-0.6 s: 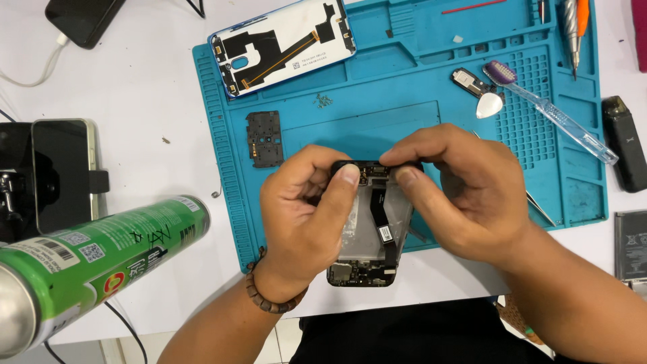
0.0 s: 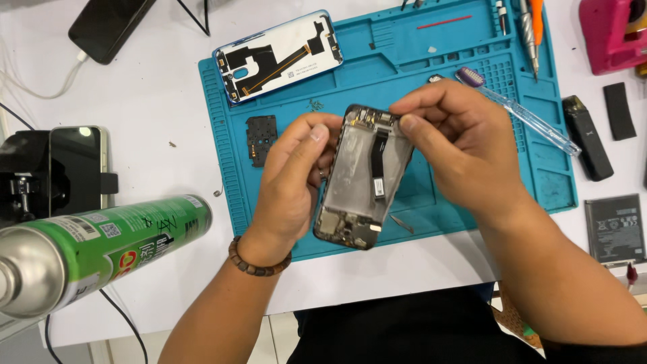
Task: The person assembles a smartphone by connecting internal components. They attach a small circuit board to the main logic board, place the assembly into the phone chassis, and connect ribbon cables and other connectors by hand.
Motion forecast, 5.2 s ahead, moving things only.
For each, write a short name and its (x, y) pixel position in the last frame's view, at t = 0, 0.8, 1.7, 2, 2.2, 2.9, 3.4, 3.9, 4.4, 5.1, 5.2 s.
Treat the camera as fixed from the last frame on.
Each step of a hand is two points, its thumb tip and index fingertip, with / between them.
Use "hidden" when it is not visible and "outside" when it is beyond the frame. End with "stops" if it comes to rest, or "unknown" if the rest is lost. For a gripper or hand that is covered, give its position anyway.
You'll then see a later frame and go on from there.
open smartphone chassis: (364, 177) (357, 179) (324, 208) (326, 209) (326, 210) (329, 209) (333, 216) (334, 212) (344, 211) (396, 201) (399, 200)
small metal blade: (401, 223) (401, 223) (403, 231) (404, 229) (402, 229) (391, 152) (383, 100) (389, 98) stops
metal tweezers: (492, 176) (492, 176) (492, 176) (492, 176) (492, 176) (492, 176) (492, 176) (492, 176) (546, 158) (535, 70) (533, 68)
left hand: (323, 129)/(346, 128) (362, 210)/(358, 135) (344, 232)/(323, 177) (346, 231)/(325, 180) (345, 232)/(323, 182) (349, 239)/(330, 193) (352, 249)/(337, 202) (351, 247)/(337, 195) (330, 242)/(320, 182) (381, 230)/(385, 177) (384, 227)/(387, 174)
right hand: (405, 117)/(395, 111) (442, 197)/(444, 169) (413, 226)/(424, 239) (442, 210)/(441, 209) (409, 233)/(421, 218) (427, 209)/(429, 206) (385, 94)/(392, 87) (492, 166)/(514, 141) (549, 165)/(554, 162) (542, 81)/(549, 65) (540, 83)/(548, 64)

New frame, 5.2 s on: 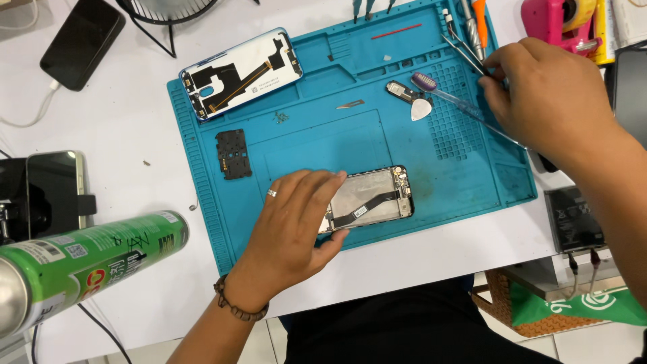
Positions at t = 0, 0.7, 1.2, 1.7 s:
left hand: (348, 227)/(343, 177) (338, 225)/(325, 180) (337, 223)/(331, 178) (343, 224)/(338, 180)
right hand: (489, 81)/(494, 62) (398, 214)/(407, 178) (394, 212)/(411, 177) (402, 216)/(416, 179)

